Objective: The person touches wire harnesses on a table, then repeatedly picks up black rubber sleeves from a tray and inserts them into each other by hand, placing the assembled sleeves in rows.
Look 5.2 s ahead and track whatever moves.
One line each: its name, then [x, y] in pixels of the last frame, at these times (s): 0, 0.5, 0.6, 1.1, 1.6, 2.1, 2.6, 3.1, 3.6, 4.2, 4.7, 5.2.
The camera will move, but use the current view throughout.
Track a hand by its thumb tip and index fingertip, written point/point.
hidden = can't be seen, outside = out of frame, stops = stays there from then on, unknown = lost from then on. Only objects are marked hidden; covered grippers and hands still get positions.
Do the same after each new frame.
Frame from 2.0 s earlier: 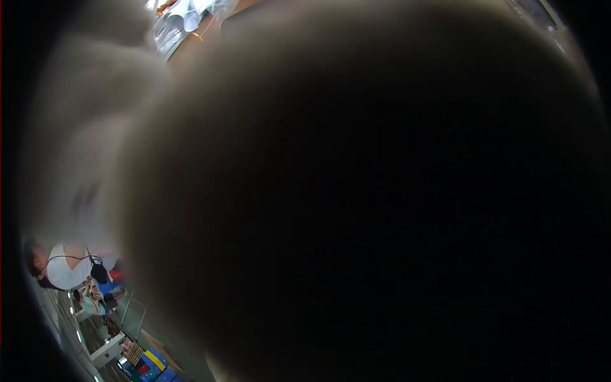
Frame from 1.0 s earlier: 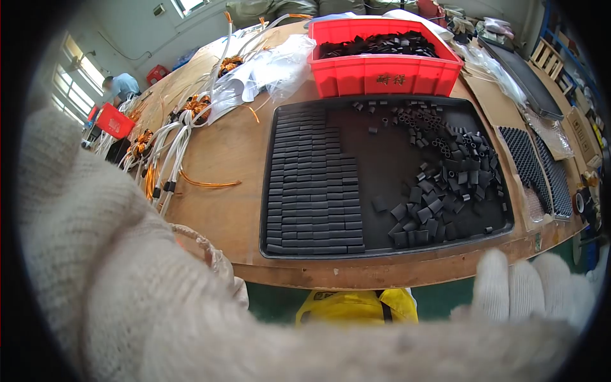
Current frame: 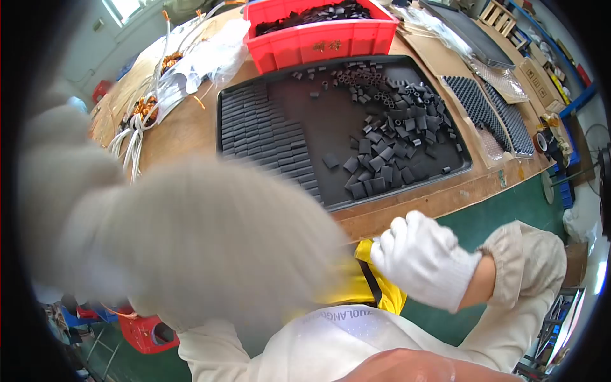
wide black rubber sleeve: [330, 160] [321, 139] [319, 135] [309, 115] [316, 115] [319, 113] [319, 112] [321, 113] [321, 112] [290, 103] hidden hidden
small black rubber sleeve: hidden hidden hidden [339, 96] [323, 113] [324, 114] [322, 112] hidden hidden hidden hidden hidden
left hand: [220, 114]/[219, 40] [335, 166]/[338, 145] [335, 163]/[338, 144] [306, 105]/[308, 96] [313, 109]/[318, 108] [323, 123]/[319, 113] [317, 120]/[315, 113] [321, 124]/[321, 117] [320, 122]/[318, 115] [288, 111]/[286, 101] [293, 117]/[291, 110] [300, 122]/[291, 107]
right hand: [395, 256]/[400, 248] [363, 107]/[360, 99] [358, 102]/[352, 96] [339, 103]/[339, 94] [329, 117]/[321, 107] [330, 117]/[322, 106] [331, 105]/[329, 95] [330, 106]/[330, 100] [329, 107]/[328, 103] [330, 107]/[328, 96] [333, 104]/[330, 98] [315, 162]/[338, 143]

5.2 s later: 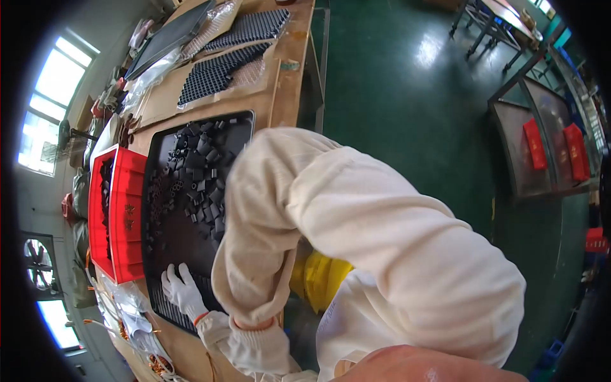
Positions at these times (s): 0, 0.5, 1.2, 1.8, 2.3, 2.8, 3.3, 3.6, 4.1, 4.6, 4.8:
wide black rubber sleeve: hidden hidden hidden hidden hidden hidden [181, 255] [173, 257] stops
small black rubber sleeve: hidden hidden hidden hidden hidden hidden hidden [156, 247] [169, 255] [167, 258] [171, 255]
left hand: [181, 266]/[170, 267] [186, 264]/[174, 265] [192, 260]/[181, 256] [179, 269]/[167, 268] [180, 266]/[165, 266] [221, 251]/[207, 247] [178, 260]/[177, 259] [172, 267]/[170, 262] stops
right hand: [197, 289]/[182, 272] [246, 333]/[235, 322] [288, 345]/[280, 338] [302, 335]/[297, 329] [292, 303]/[289, 299] [190, 221]/[184, 221] [186, 222]/[181, 222] [162, 247]/[152, 244] [173, 252]/[163, 252] [173, 254]/[160, 257] [170, 253]/[158, 248]

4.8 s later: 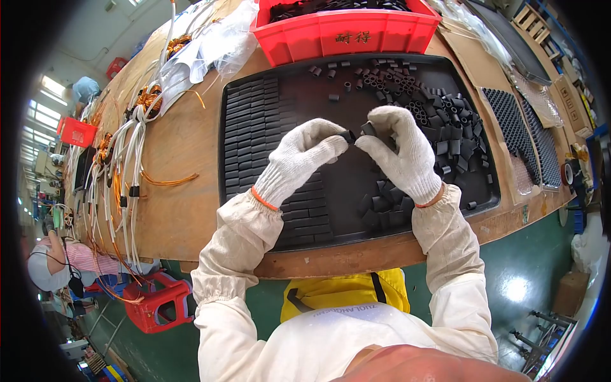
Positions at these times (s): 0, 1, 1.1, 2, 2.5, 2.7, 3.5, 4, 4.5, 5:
wide black rubber sleeve: [347, 138] [348, 138] [347, 139] [339, 232] stops
small black rubber sleeve: [368, 129] [355, 135] [351, 137] hidden hidden hidden hidden hidden hidden hidden
left hand: [340, 143]/[344, 134] [343, 148]/[345, 135] [343, 148]/[344, 134] [338, 139]/[337, 128] [338, 144]/[341, 131] [339, 146]/[342, 134] [360, 195]/[371, 179] [364, 174]/[372, 162] [413, 147]/[403, 135] [380, 137]/[381, 130]
right hand: [361, 142]/[365, 121] [363, 144]/[360, 131] [364, 145]/[358, 132] [352, 229]/[346, 222] [360, 209]/[355, 203] [374, 209]/[372, 199] [394, 137]/[395, 130] [402, 136]/[398, 132] [425, 110]/[422, 105] [413, 123]/[413, 119]

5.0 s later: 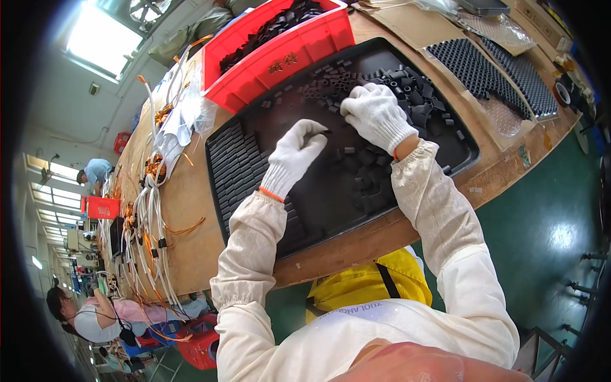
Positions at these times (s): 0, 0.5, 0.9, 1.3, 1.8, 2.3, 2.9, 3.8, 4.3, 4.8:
wide black rubber sleeve: [325, 133] [304, 146] [301, 148] [301, 148] [305, 154] [298, 166] [295, 167] [285, 162] [288, 162] [294, 156]
small black rubber sleeve: hidden hidden hidden [308, 138] [308, 150] [297, 162] [296, 168] [295, 159] [295, 158] [299, 151]
left hand: [321, 141]/[323, 135] [292, 153]/[299, 135] [293, 154]/[301, 142] [294, 153]/[303, 147] [300, 161]/[311, 153] [292, 167]/[304, 164] [295, 172]/[294, 164] [294, 170]/[283, 147] [292, 170]/[289, 151] [286, 161]/[292, 149]
right hand: [349, 116]/[349, 112] [347, 122]/[346, 113] [310, 150]/[296, 139] [310, 133]/[305, 123] [305, 145]/[312, 137] [300, 157]/[295, 150] [297, 177]/[294, 164] [298, 172]/[296, 152] [304, 166]/[296, 148] [303, 153]/[299, 142]

